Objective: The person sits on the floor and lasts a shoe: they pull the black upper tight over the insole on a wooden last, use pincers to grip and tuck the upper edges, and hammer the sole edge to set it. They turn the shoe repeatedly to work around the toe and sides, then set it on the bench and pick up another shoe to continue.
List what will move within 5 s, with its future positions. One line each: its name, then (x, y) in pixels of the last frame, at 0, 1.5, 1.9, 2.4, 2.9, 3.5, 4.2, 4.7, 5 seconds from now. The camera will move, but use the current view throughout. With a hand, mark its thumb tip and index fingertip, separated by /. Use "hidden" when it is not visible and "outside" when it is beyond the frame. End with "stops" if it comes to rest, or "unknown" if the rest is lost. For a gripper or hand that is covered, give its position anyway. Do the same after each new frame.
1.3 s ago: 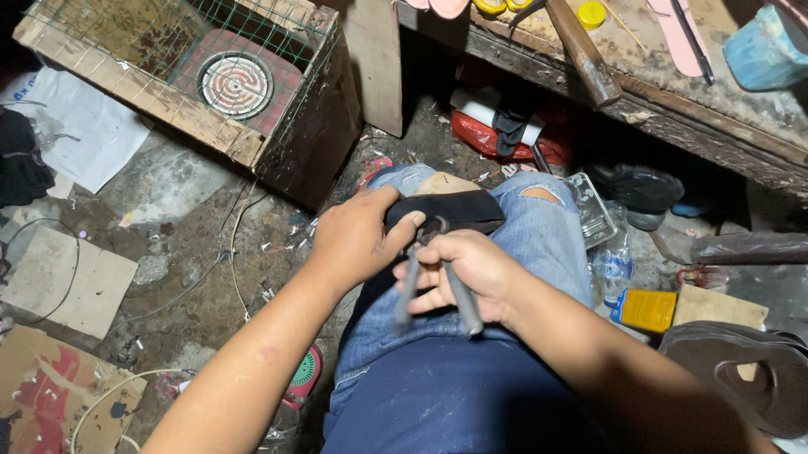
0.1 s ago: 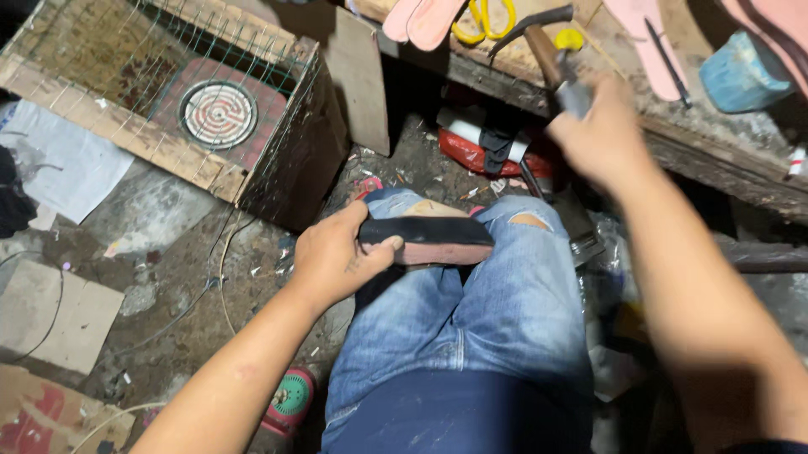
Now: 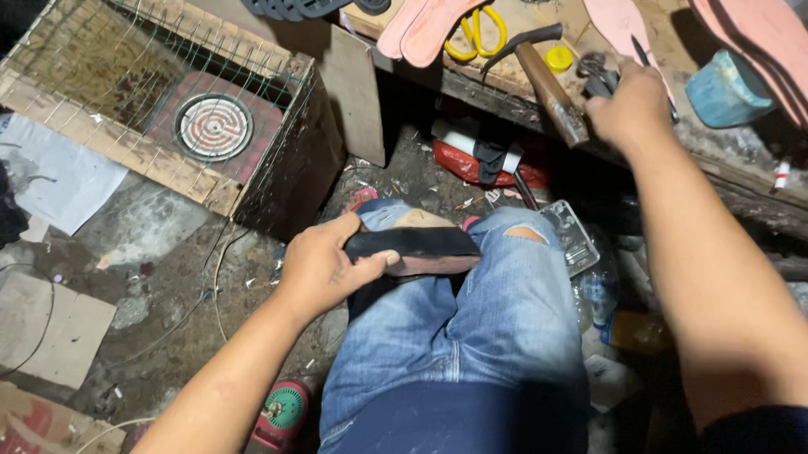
black shoe on wooden last: (413, 247) (415, 258) (413, 257) (423, 244) (361, 242) (368, 235) (319, 258) (394, 241) (425, 244)
grey-handled pincers: (601, 79) (619, 92) stops
wooden-handled hammer: (545, 83) (436, 254) (432, 250) (410, 262) (494, 208) (515, 216) (450, 200) (424, 226) (511, 236)
left hand: (392, 262)/(354, 250) (400, 256)/(396, 242) (401, 255)/(398, 243) (399, 253)/(402, 238) (364, 271)/(355, 219) (379, 262)/(375, 217) (302, 279)/(287, 234) (351, 249)/(346, 240) (388, 251)/(381, 243)
right hand: (584, 86)/(616, 53) (461, 291)/(473, 272) (457, 286)/(466, 261) (443, 290)/(459, 268) (512, 245)/(502, 187) (517, 246)/(520, 191) (456, 233)/(448, 177) (444, 260)/(444, 216) (459, 259)/(465, 226)

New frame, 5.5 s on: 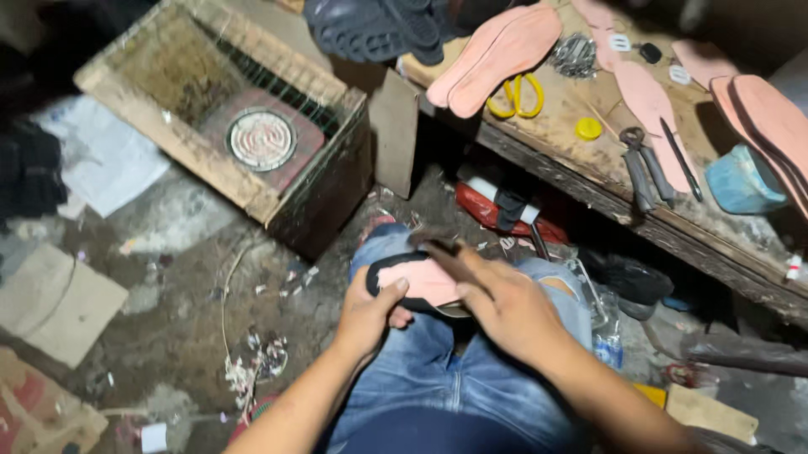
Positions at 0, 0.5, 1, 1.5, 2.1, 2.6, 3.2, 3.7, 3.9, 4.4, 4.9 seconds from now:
black shoe on wooden last: (423, 280) (450, 280) (446, 282) (444, 280) (469, 303) (412, 309) (431, 328) (439, 339) (441, 337) (444, 309) (448, 349)
wooden-handled hammer: (452, 262) (562, 135) (570, 150) stops
left hand: (403, 282)/(395, 271) (401, 275)/(390, 253) (389, 275)/(382, 253) (390, 274)/(384, 254) (406, 350)/(423, 322) (409, 272)/(404, 224) (419, 314)/(425, 255) (426, 317)/(443, 272) (428, 309)/(438, 267) (453, 365)/(439, 250) (458, 398)/(442, 272)
right hand: (465, 288)/(463, 242) (556, 159)/(568, 117) (494, 273)/(490, 260) (487, 241)/(490, 238) (488, 243)/(490, 211) (440, 292)/(434, 254) (465, 318)/(459, 284) (474, 303)/(471, 294) (474, 295)/(474, 291) (532, 284)/(516, 255) (614, 175)/(656, 152)

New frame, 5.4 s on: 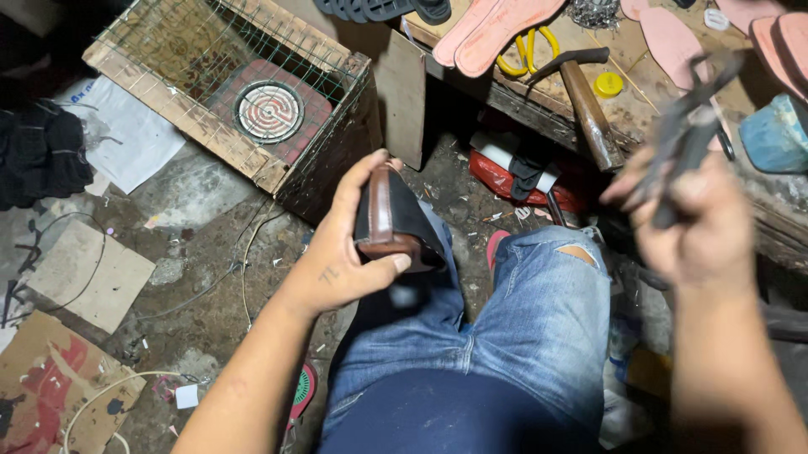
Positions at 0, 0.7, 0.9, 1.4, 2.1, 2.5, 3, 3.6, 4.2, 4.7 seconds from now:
black shoe on wooden last: (395, 221) (412, 238) (421, 245) (447, 279) (439, 232) (451, 237) (496, 305) (501, 314) (495, 279) (492, 229)
grey-handled pincers: (682, 136) (485, 316) (492, 313) (519, 347) (491, 292) (502, 301) (543, 367) (555, 394) (538, 323) (536, 259)
left hand: (404, 265)/(380, 151) (427, 293)/(418, 180) (436, 304)/(437, 187) (453, 330)/(475, 222) (451, 269)/(443, 174) (448, 270)/(461, 176) (479, 333)/(540, 271) (493, 355)/(560, 300) (472, 311)/(533, 240) (504, 262)/(508, 183)
right hand: (666, 192)/(661, 155) (507, 334)/(454, 310) (514, 357)/(475, 317) (549, 387)/(516, 364) (474, 324)/(478, 289) (483, 315)/(467, 300) (558, 408)/(524, 390) (565, 429)/(523, 422) (519, 355)/(547, 324) (521, 287)/(552, 263)

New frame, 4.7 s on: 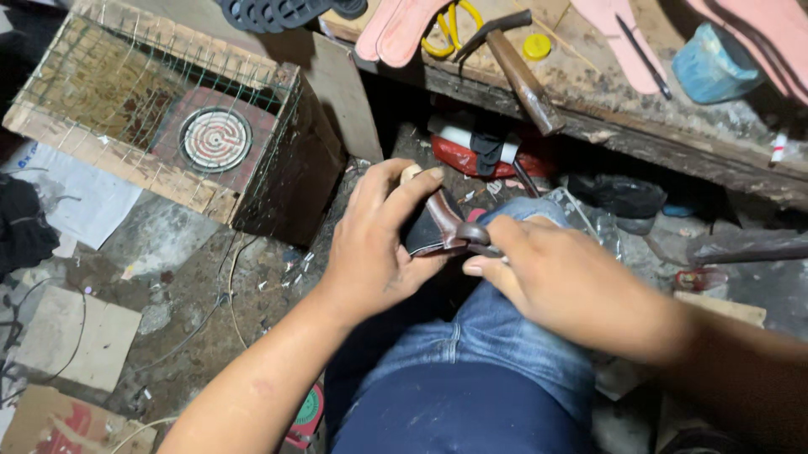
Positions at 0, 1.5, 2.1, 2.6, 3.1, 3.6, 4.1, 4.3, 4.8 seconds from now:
black shoe on wooden last: (432, 221) (464, 257) (485, 252) (475, 240) (467, 242) (474, 250) (475, 254) (478, 247) (448, 271)
grey-handled pincers: (480, 242) (598, 334) (563, 328) (585, 263) (565, 284) (560, 336) (557, 317) (565, 314) (546, 360)
left hand: (453, 250)/(435, 172) (538, 301)/(568, 254) (534, 282)/(547, 242) (542, 267)/(532, 252) (537, 278)/(561, 242) (533, 288)/(570, 241) (533, 293)/(573, 250) (527, 289)/(571, 237) (472, 219)/(475, 167)
right hand: (475, 271)/(502, 241) (572, 327)/(551, 323) (544, 322)/(531, 305) (559, 266)/(561, 255) (547, 279)/(564, 265) (547, 336)/(525, 309) (538, 330)/(536, 319) (554, 331)/(557, 304) (510, 293)/(519, 264)

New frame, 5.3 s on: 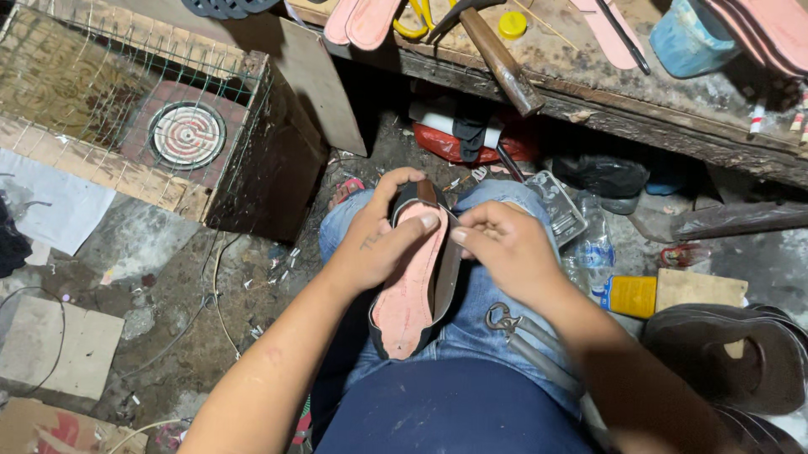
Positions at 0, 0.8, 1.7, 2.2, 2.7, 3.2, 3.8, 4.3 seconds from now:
black shoe on wooden last: (414, 271) (379, 275) (361, 250) (358, 276) (354, 265) (355, 259) (354, 230) (376, 272)
grey-handled pincers: (528, 340) (498, 291) (450, 319) (455, 313) (423, 314) (433, 282) (416, 270) (450, 308)
left hand: (429, 223)/(422, 177) (403, 305)/(353, 216) (381, 275)/(354, 193) (388, 301)/(359, 226) (377, 299)/(356, 225) (360, 299)/(359, 224) (352, 268)/(362, 187) (383, 307)/(385, 239)
right hand: (455, 236)/(457, 230) (460, 292)/(460, 281) (456, 343)/(413, 310) (465, 350)/(440, 332) (431, 339)/(393, 309) (419, 305)/(415, 287) (410, 301)/(399, 287) (453, 333)/(452, 303)

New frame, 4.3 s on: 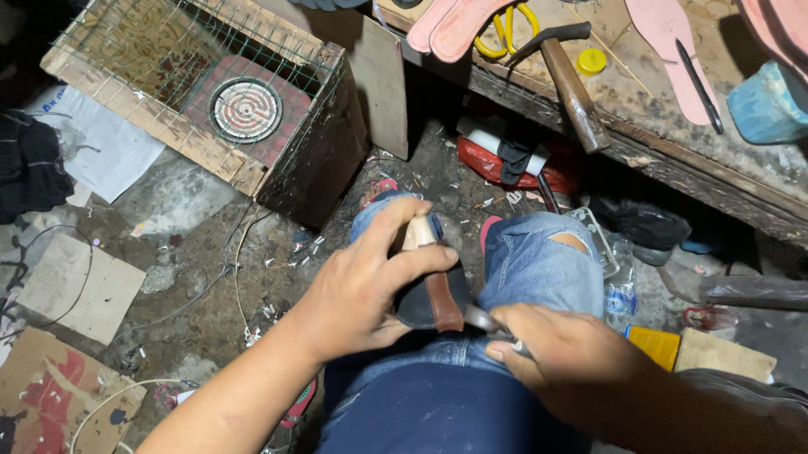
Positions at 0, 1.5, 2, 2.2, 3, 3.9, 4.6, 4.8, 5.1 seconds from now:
black shoe on wooden last: (432, 280) (433, 291) (428, 269) (437, 255) (445, 291) (442, 284) (456, 347) (462, 365) (462, 355)
grey-handled pincers: (492, 328) (526, 358) stops
left hand: (428, 314)/(451, 250) (438, 205)/(440, 177) (416, 201)/(417, 163) (393, 197)/(392, 197) (442, 297)/(443, 258) (432, 289)/(437, 252) (447, 407)/(448, 319) (462, 438)/(460, 330) (462, 415)/(458, 325)
right hand: (490, 353)/(491, 323) (466, 192)/(468, 196) (465, 227)/(441, 223) (469, 222)/(476, 221) (480, 269)/(467, 218) (493, 272)/(483, 218) (503, 389)/(460, 311) (493, 411)/(476, 345) (493, 384)/(474, 336)

